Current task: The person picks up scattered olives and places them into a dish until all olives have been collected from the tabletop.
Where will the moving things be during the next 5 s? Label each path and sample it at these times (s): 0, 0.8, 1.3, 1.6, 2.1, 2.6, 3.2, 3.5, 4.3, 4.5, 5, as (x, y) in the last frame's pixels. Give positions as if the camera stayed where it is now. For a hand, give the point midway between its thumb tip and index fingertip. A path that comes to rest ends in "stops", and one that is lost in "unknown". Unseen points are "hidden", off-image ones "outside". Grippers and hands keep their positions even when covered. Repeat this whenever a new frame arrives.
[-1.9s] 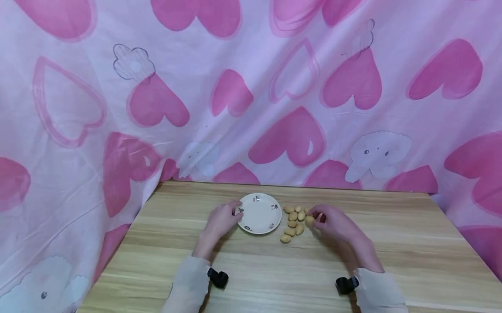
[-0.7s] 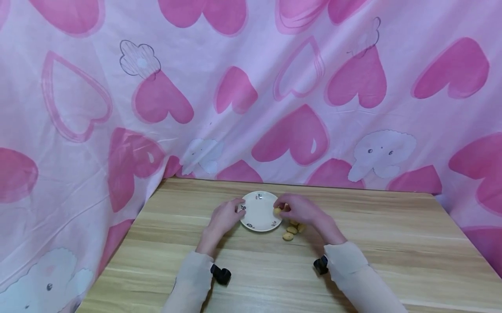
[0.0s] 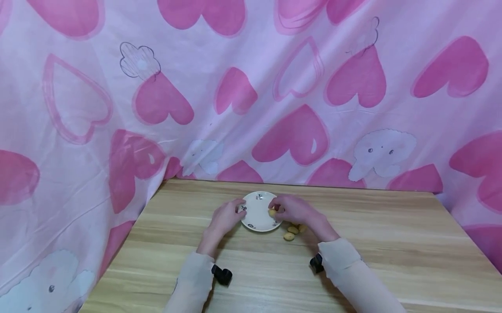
tan oval olive: (310, 209) (310, 209) (310, 209) (310, 209) (310, 209) (310, 208) (302, 209) (290, 211) (271, 215) (267, 217) (265, 220)
right hand: (273, 215) (291, 212) (304, 211) (310, 210) (312, 211) (311, 209) (303, 211) (291, 212) (270, 218) (267, 220) (265, 223)

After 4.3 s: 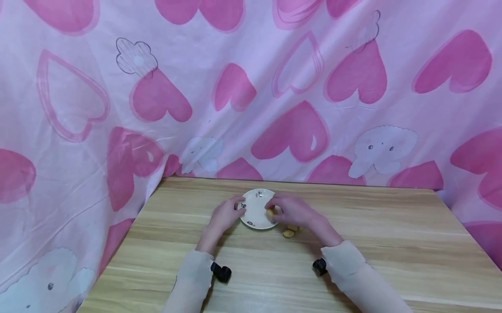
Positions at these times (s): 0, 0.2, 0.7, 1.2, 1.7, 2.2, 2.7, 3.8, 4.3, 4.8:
tan oval olive: (303, 212) (303, 212) (303, 212) (303, 212) (303, 212) (303, 212) (303, 212) (295, 210) (282, 208) (274, 210)
right hand: (269, 215) (266, 218) (264, 220) (278, 210) (295, 204) (304, 203) (307, 204) (295, 205) (280, 209) (274, 212)

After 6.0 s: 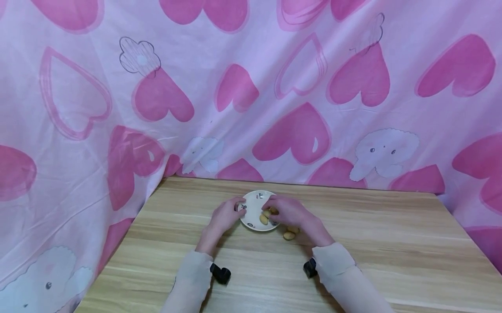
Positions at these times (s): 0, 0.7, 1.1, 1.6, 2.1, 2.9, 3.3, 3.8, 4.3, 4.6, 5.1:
tan oval olive: (302, 207) (302, 207) (302, 207) (302, 207) (301, 207) (295, 203) (286, 202) (278, 203) (273, 203) stops
right hand: (266, 216) (283, 202) (292, 201) (300, 203) (301, 208) (295, 205) (286, 205) (278, 204) (273, 204) (273, 204) (280, 201)

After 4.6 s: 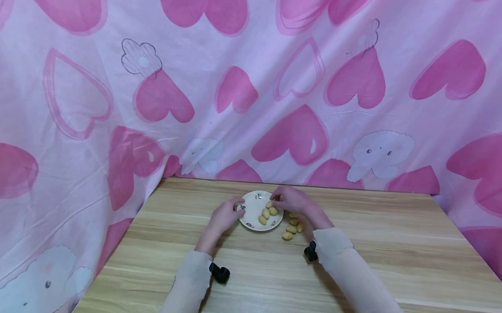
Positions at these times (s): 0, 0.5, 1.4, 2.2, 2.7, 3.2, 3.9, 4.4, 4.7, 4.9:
tan oval olive: hidden hidden (289, 208) (287, 207) (278, 205) (267, 203) (261, 205) stops
right hand: (272, 204) (279, 201) (288, 208) (287, 206) (278, 206) (265, 203) (261, 205) (272, 204) (279, 206) (283, 209)

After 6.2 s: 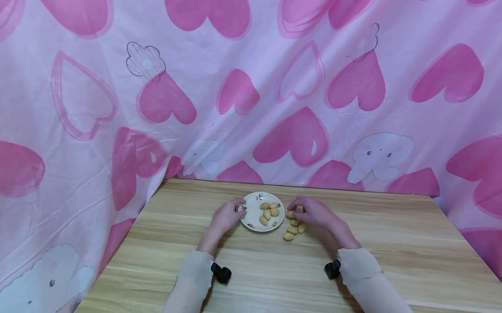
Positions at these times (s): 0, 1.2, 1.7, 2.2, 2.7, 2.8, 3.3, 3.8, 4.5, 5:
tan oval olive: (291, 214) (262, 210) (256, 212) stops
right hand: (291, 214) (262, 210) (256, 213) (255, 213) (267, 213) (268, 214) (277, 217) (283, 216) (293, 218) (294, 222)

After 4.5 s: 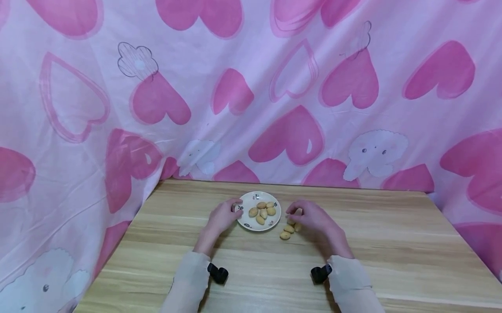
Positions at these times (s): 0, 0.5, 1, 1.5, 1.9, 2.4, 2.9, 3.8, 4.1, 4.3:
tan oval olive: (291, 222) (291, 221) (287, 219) (273, 220) stops
tan oval olive: (297, 227) (297, 227) (297, 227) (297, 227) (297, 227) (297, 227) (299, 226) (297, 223) (294, 221) (287, 219)
right hand: (289, 217) (290, 221) (287, 217) (273, 221) (279, 216) (296, 219) (300, 226) (299, 226) (295, 224) (287, 221)

